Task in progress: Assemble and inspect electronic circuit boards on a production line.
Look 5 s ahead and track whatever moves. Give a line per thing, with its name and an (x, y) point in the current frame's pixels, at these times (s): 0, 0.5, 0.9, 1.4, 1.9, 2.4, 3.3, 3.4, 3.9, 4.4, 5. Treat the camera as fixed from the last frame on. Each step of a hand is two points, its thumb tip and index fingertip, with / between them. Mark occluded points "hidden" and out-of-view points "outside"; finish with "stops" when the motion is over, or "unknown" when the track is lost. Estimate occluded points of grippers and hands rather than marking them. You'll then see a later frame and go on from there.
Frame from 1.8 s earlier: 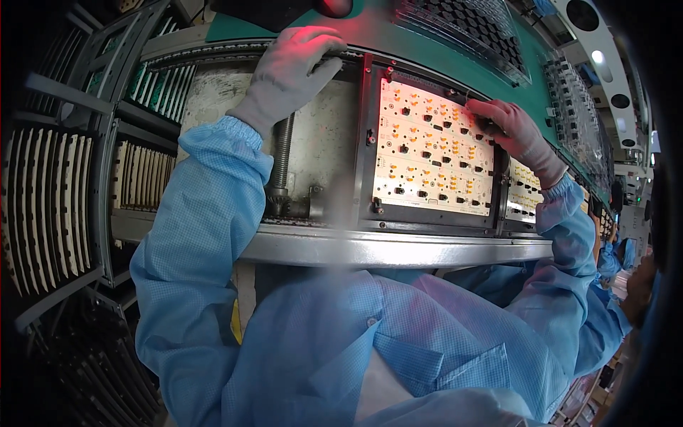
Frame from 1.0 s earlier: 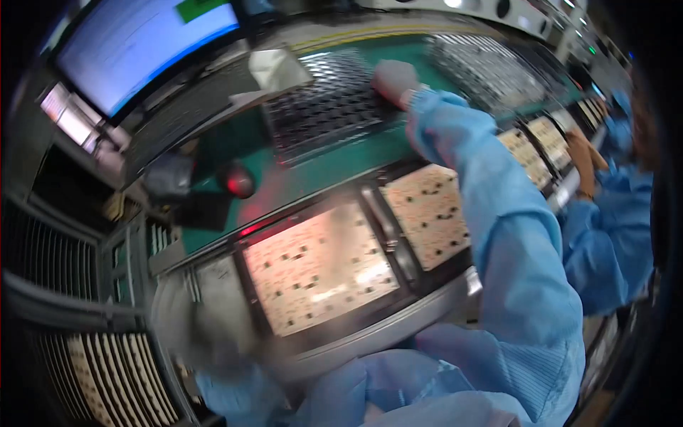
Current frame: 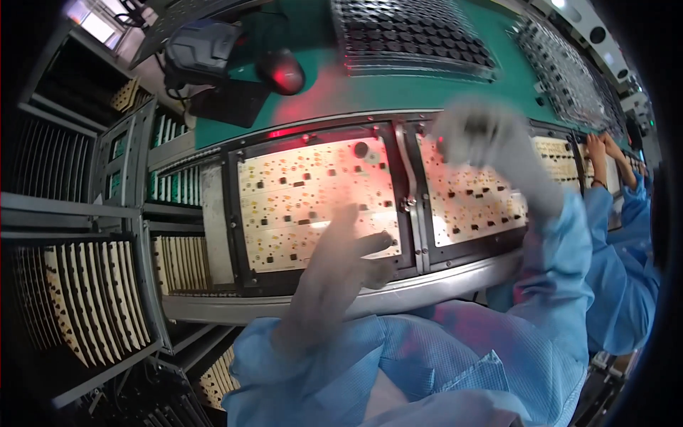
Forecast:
round black buzzer: (476, 127) (427, 163) (398, 183) (381, 184) (386, 183) (387, 184) (382, 185) stops
left hand: (369, 272)/(365, 223) (415, 262)/(437, 239) (385, 277)/(389, 252) (387, 274)/(387, 261) (382, 274)/(384, 262) (383, 275)/(386, 262) (361, 287)/(367, 266) (356, 286)/(362, 265) (341, 278)/(341, 255) (342, 276)/(341, 254) (333, 269)/(328, 246)
right hand: (449, 151)/(433, 137) (406, 263)/(399, 237) (409, 189)/(393, 170) (404, 187)/(386, 170) (413, 184)/(393, 170) (415, 182)/(399, 171) (439, 20)/(442, 17) (431, 19)/(436, 17) (414, 26)/(412, 26) (429, 227)/(394, 200) (419, 226)/(387, 194)

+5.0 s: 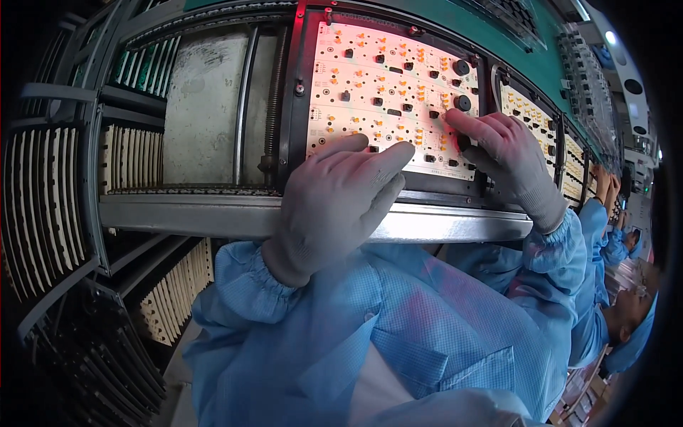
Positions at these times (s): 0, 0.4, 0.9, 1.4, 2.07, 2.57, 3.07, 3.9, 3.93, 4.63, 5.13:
white connector block: hidden hidden hidden hidden hidden (532, 74) (470, 150) (477, 182) (478, 182) (474, 195) (474, 196)
left hand: (400, 180)/(406, 147) (389, 172)/(402, 143) (365, 153)/(373, 124) (356, 151)/(361, 118) (319, 164)/(338, 139) (384, 154)/(393, 81) (462, 170)/(471, 119) (462, 192)/(490, 145) (461, 193)/(491, 148) (465, 203)/(501, 175) (469, 199)/(495, 168)
right hand: (470, 157)/(453, 114) (477, 152)/(458, 115) (482, 147)/(467, 113) (483, 149)/(471, 115) (557, 76)/(557, 65) (547, 70)/(525, 58) (521, 115)/(472, 137) (529, 143)/(474, 151) (527, 145)/(474, 152) (489, 159)/(449, 133) (495, 167)/(454, 148)

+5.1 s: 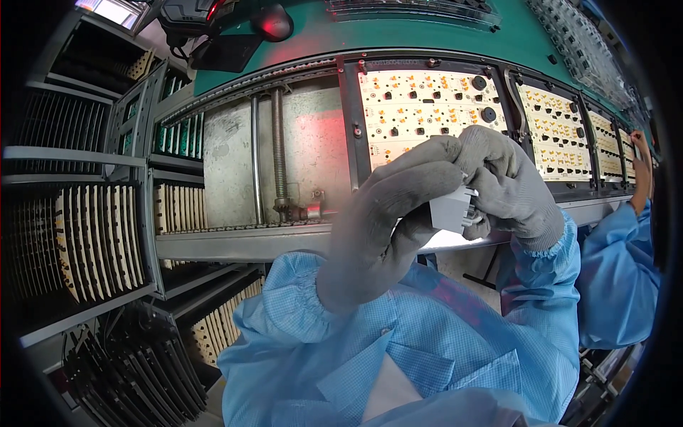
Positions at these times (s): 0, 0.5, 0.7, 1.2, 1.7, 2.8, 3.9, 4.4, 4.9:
white connector block: (454, 209) (464, 202) (466, 198) (510, 182) (535, 172) (516, 92) (508, 91) stops
left hand: (448, 214)/(461, 176) (451, 208)/(463, 169) (461, 209)/(472, 165) (439, 195)/(449, 162) (462, 196)/(470, 137) (469, 180)/(449, 182) (477, 192)/(457, 187) (467, 201)/(456, 191) (470, 191)/(449, 187)
right hand: (468, 175)/(433, 166) (478, 161)/(445, 165) (474, 138)/(442, 160) (459, 214)/(456, 153) (518, 189)/(517, 156) (516, 97)/(507, 78) (516, 102)/(507, 80) (513, 93)/(509, 83) (507, 97)/(507, 83)

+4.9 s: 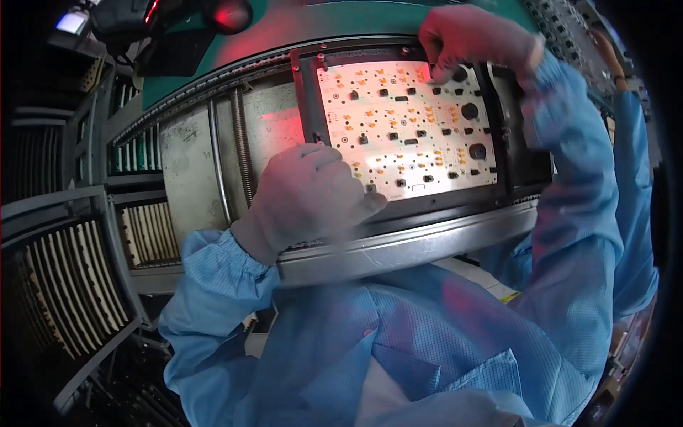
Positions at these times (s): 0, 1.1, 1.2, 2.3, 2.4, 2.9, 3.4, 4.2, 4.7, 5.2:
black board carrier: (407, 133) (426, 137) (418, 135) (456, 143) stops
white connector block: (438, 74) (453, 86) stops
black board carrier: hidden hidden hidden (101, 397) (106, 403) outside (123, 270) (254, 154) (244, 159) (243, 168)
left hand: (375, 199)/(346, 197) (328, 178)/(340, 118) (327, 176)/(332, 127) outside/(122, 417) outside outside (114, 346)/(98, 331) (175, 176)/(184, 171) (61, 217)/(56, 221) (41, 247)/(42, 239)
right hand: (441, 79)/(444, 61) (413, 256)/(394, 259) (374, 377)/(325, 364) (145, 348)/(158, 335) (146, 335)/(160, 330) (154, 345)/(146, 330) (164, 241)/(132, 186) (302, 87)/(314, 57) (270, 142)/(291, 54) (256, 265)/(216, 222)

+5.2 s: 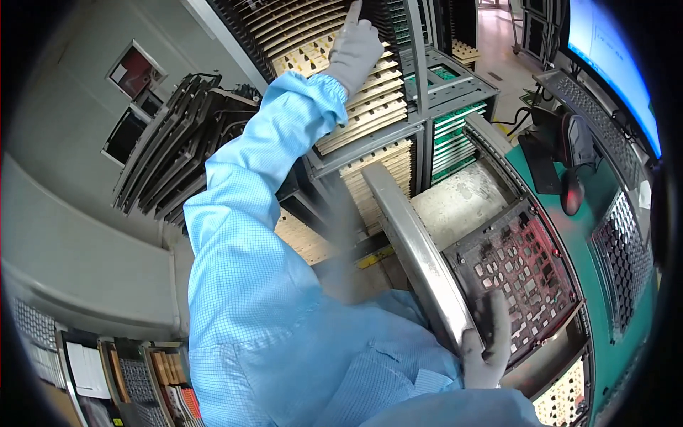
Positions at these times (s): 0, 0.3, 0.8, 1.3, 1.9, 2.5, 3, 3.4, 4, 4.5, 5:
cream circuit board: (318, 56) (437, 146) (555, 273) (577, 269) (586, 268) (523, 296) (531, 300) (531, 301) (525, 302) (529, 312) (529, 312)
left hand: (363, 45)/(367, 45) (468, 169)/(463, 172) (511, 310)/(514, 299) (462, 181)/(469, 176) (465, 192)/(472, 188) (476, 301)/(499, 294) (492, 295)/(513, 291) (492, 298)/(511, 294) (479, 296)/(505, 283) (521, 263)/(533, 251) (547, 239)/(557, 233)
right hand: (471, 336)/(494, 296) (471, 321)/(483, 286) (516, 330)/(533, 313) (568, 338)/(568, 315) (570, 340)/(571, 316) (518, 358)/(513, 333) (526, 354)/(524, 326) (491, 372)/(496, 356) (505, 338)/(541, 323) (551, 332)/(569, 322) (572, 319)/(567, 338)

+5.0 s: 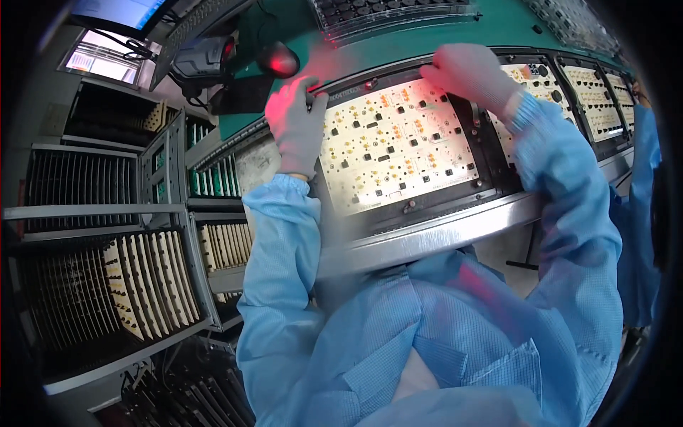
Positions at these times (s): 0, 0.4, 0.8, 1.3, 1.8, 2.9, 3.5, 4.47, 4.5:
left hand: (322, 99)/(316, 84) (321, 110)/(323, 89) (314, 118)/(302, 93) (309, 122)/(304, 100) (310, 118)/(300, 100) (310, 115)/(299, 96) (304, 118)/(293, 100) (297, 122)/(286, 104) (297, 122)/(286, 104)
right hand: (430, 72)/(455, 80) (466, 188)/(492, 181) outside outside outside (458, 92)/(420, 76) (456, 91)/(411, 78) (464, 85)/(450, 73) (462, 86)/(447, 74)

